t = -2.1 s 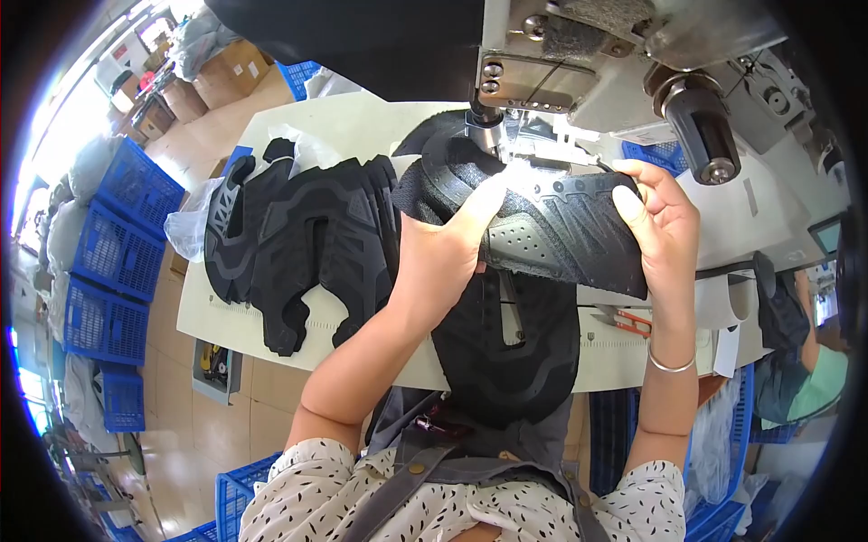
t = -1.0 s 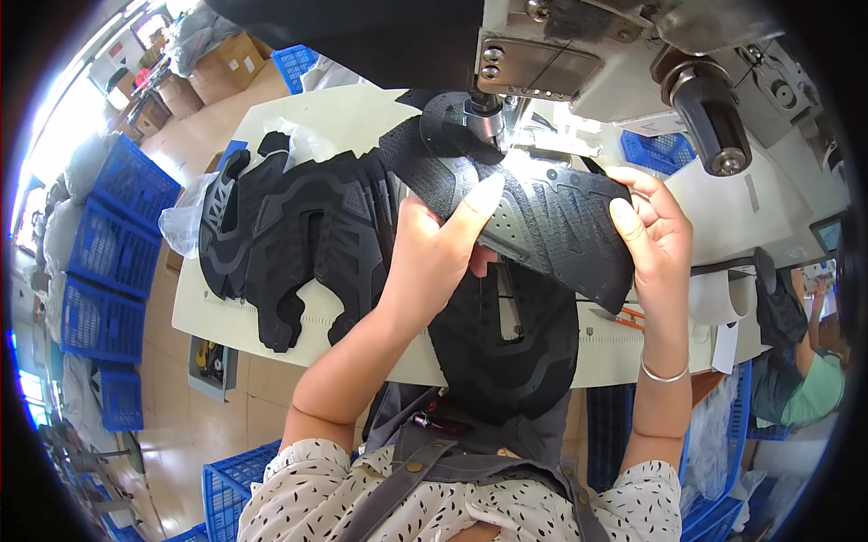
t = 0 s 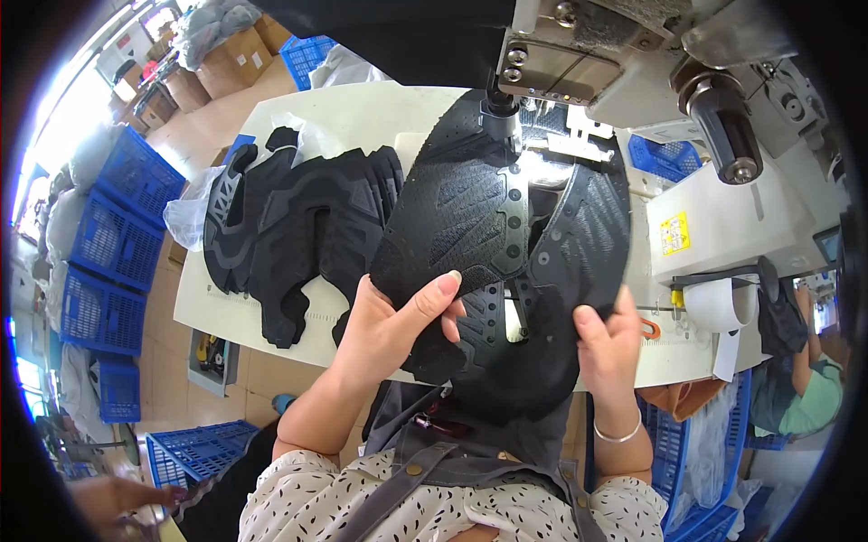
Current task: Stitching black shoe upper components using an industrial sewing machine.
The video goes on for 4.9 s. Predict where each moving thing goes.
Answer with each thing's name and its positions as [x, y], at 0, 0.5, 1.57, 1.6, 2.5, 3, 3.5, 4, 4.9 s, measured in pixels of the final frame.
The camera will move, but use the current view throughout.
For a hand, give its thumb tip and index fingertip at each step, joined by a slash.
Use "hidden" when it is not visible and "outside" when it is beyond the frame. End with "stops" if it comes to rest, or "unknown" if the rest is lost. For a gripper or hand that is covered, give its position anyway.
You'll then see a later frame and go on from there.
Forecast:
black shoe upper: [495, 217] [509, 183] [290, 229] [303, 240] [329, 235] stops
black shoe upper: [505, 355] [505, 355] [505, 355] [505, 355] [518, 331] [524, 336] [511, 326] [506, 297] [536, 253]
left hand: [452, 277]/[459, 283] [454, 209]/[455, 244] [265, 268]/[250, 243] [266, 265]/[251, 239] [483, 340]/[449, 241] [484, 340]/[452, 243] [481, 336]/[449, 268] [474, 282]/[499, 266] [479, 216]/[490, 201]
right hand: [580, 315]/[582, 271] [636, 246]/[631, 225] [565, 274]/[582, 243] [563, 282]/[582, 248] [575, 264]/[581, 244] [580, 295]/[561, 286] [561, 322]/[558, 305] [609, 298]/[599, 259] [610, 288]/[612, 242]

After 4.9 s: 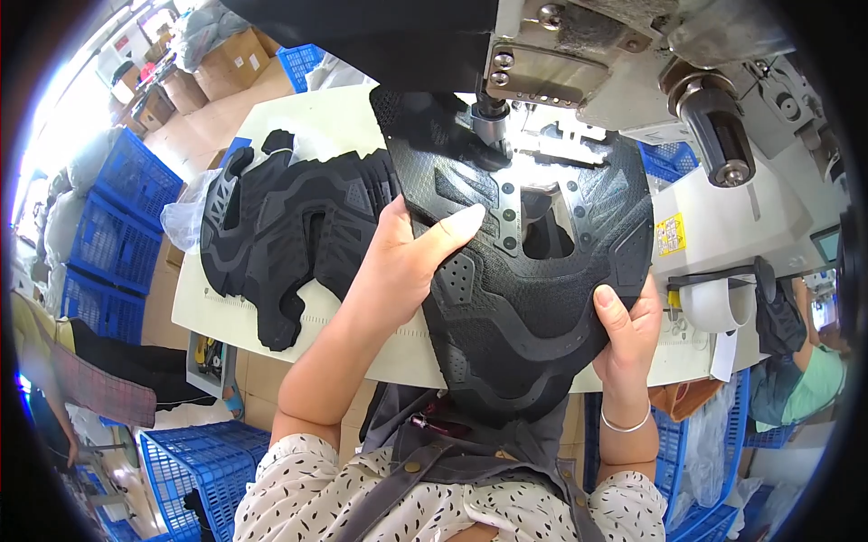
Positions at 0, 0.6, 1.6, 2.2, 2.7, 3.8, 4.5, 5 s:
black shoe upper: [522, 257] [532, 202] [529, 203] [518, 217] [528, 215] [531, 210] [500, 229] [503, 215]
left hand: [472, 219]/[483, 204] [473, 130]/[483, 121] [472, 248]/[487, 237] [507, 211]/[506, 205] [502, 196]/[499, 190] [493, 194]/[501, 218] [458, 249]/[469, 248] [444, 257]/[445, 262]
right hand: [604, 290]/[607, 243] [601, 211]/[594, 186] [522, 267]/[506, 276] [653, 249]/[657, 218] [629, 197]/[627, 168] [623, 223]/[621, 185] [594, 278]/[597, 232] [619, 288]/[624, 253]

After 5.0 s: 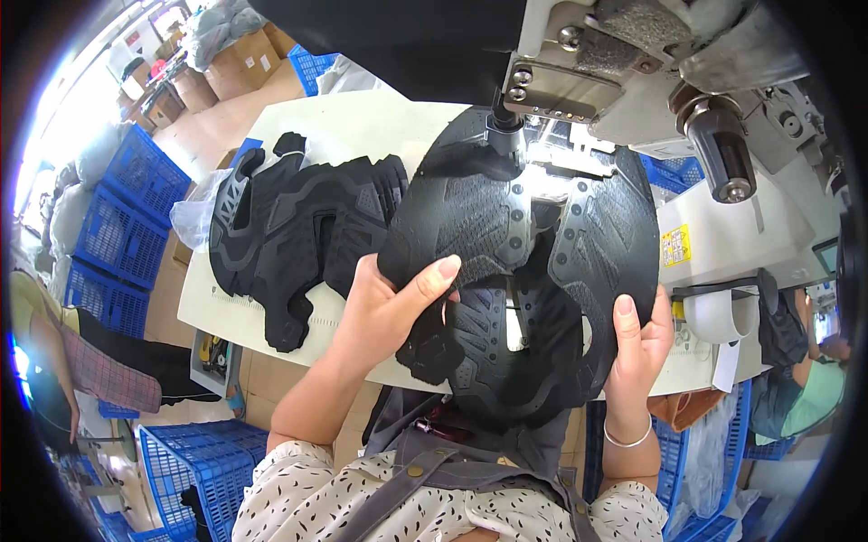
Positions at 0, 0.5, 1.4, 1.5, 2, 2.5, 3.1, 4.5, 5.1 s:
black shoe upper: [513, 224] [518, 182] [281, 241] [296, 234] [330, 237] stops
black shoe upper: [513, 355] [513, 355] [513, 355] [513, 355] [513, 355] [521, 339] [514, 318] [548, 258] [557, 212]
left hand: [455, 263]/[456, 269] [454, 190]/[455, 203] [284, 249]/[266, 213] [280, 266]/[262, 231] [428, 333]/[416, 280] [480, 373]/[474, 312] [479, 305]/[506, 298] [494, 227]/[495, 212] [489, 138]/[499, 133]
right hand: [625, 298]/[630, 264] [630, 233]/[627, 210] [595, 240]/[589, 221] [581, 296]/[589, 265] [573, 313]/[600, 273] [572, 320]/[602, 281] [602, 310]/[587, 281] [615, 301]/[614, 264] [615, 229]/[604, 220]

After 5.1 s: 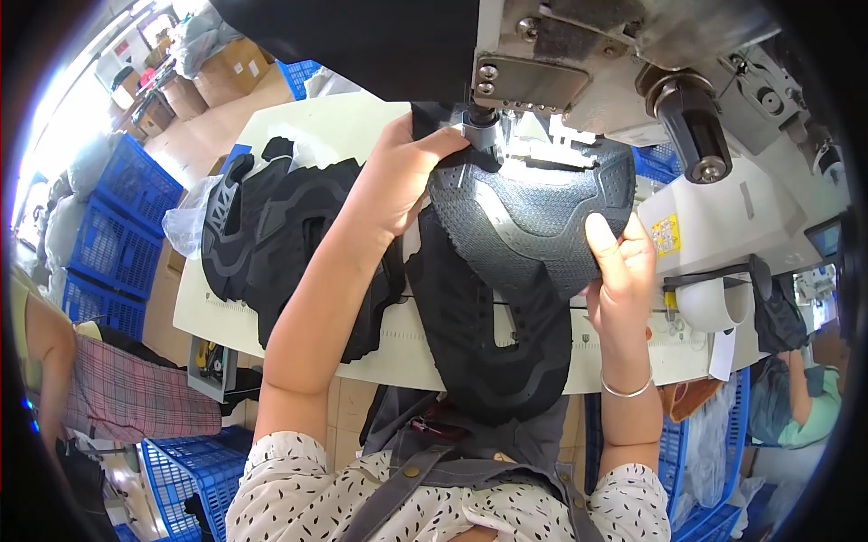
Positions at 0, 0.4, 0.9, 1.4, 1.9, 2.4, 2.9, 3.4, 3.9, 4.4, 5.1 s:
black shoe upper: [529, 203] [526, 207] [513, 202] [498, 217] [515, 221] [520, 211] [513, 217] [491, 228] [489, 230] [497, 188] [404, 106]
left hand: [469, 135]/[479, 130] [485, 182]/[484, 176] [471, 256]/[476, 249] [488, 229]/[492, 229] [479, 212]/[484, 218] [477, 201]/[480, 192] [457, 189]/[470, 227] [496, 308]/[505, 317] [432, 276]/[442, 292] [435, 209]/[439, 240] [383, 136]/[382, 125]
right hand: [598, 221]/[587, 212] [577, 238]/[568, 234] [518, 268]/[504, 276] [572, 326]/[576, 309] [618, 209]/[618, 176] [613, 201]/[610, 171] [605, 223]/[606, 187] [598, 308]/[607, 270] [596, 316]/[598, 283] [622, 257]/[614, 228] [599, 132]/[580, 123]

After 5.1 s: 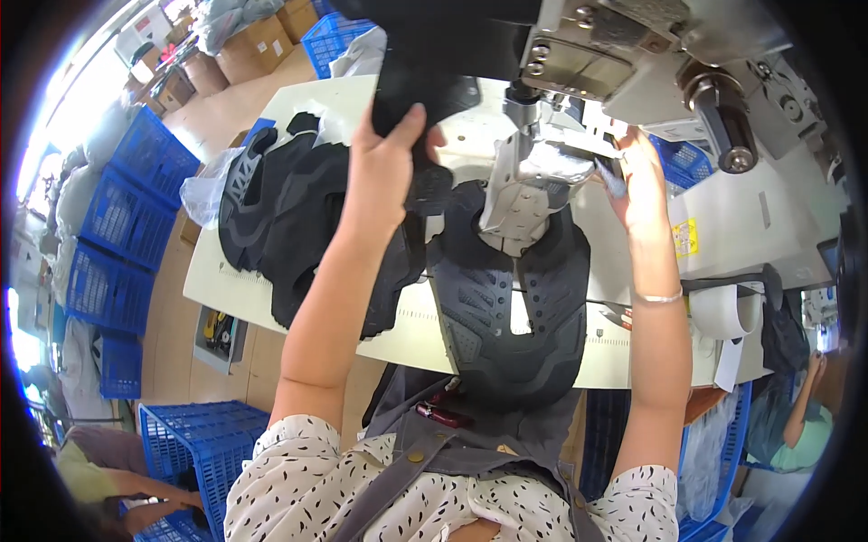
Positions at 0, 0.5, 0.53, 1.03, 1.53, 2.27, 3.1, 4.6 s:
black shoe upper: [441, 88] [341, 213] stops
black shoe upper: [515, 318] [515, 318] [515, 318] [520, 318] [521, 318] [537, 303] [541, 244] [549, 193]
left hand: [419, 114]/[418, 104] [284, 259]/[247, 228] [288, 258]/[246, 222] [483, 349]/[487, 285] [484, 350]/[485, 295] [492, 324]/[506, 352] [504, 211]/[525, 200] [504, 229]/[510, 229]
right hand: [627, 131]/[609, 120] [567, 288]/[592, 251] [567, 289]/[593, 251] [575, 298]/[605, 256] [578, 303]/[574, 261] [612, 276]/[600, 254] [626, 275]/[631, 226] [548, 252]/[536, 264]

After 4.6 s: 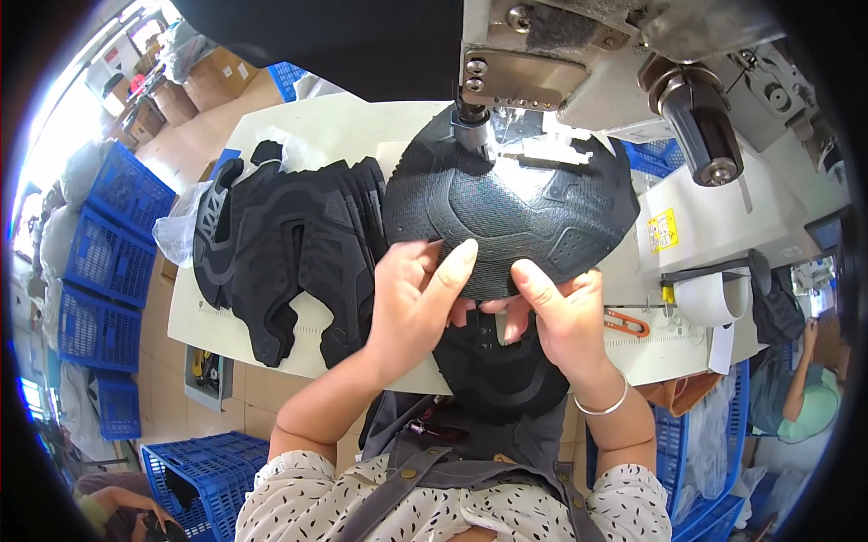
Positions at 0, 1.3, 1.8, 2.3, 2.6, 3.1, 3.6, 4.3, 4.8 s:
black shoe upper: [513, 206] [520, 214] [512, 216] [513, 215] [514, 224] [488, 232] [492, 215] [490, 181] [290, 141]
left hand: [468, 249]/[476, 247] [479, 201]/[481, 192] [474, 193]/[479, 194] [468, 211]/[474, 253] [526, 280]/[525, 303] [435, 302]/[456, 298] [423, 267]/[428, 307] [425, 193]/[432, 233] [278, 202]/[279, 206]
right hand: [517, 267]/[507, 280] [617, 197]/[612, 165] [612, 203]/[607, 166] [606, 215]/[603, 178] [594, 251]/[598, 211] [605, 299]/[635, 259] [600, 306]/[607, 261] [608, 231]/[603, 196] [574, 132]/[557, 126]

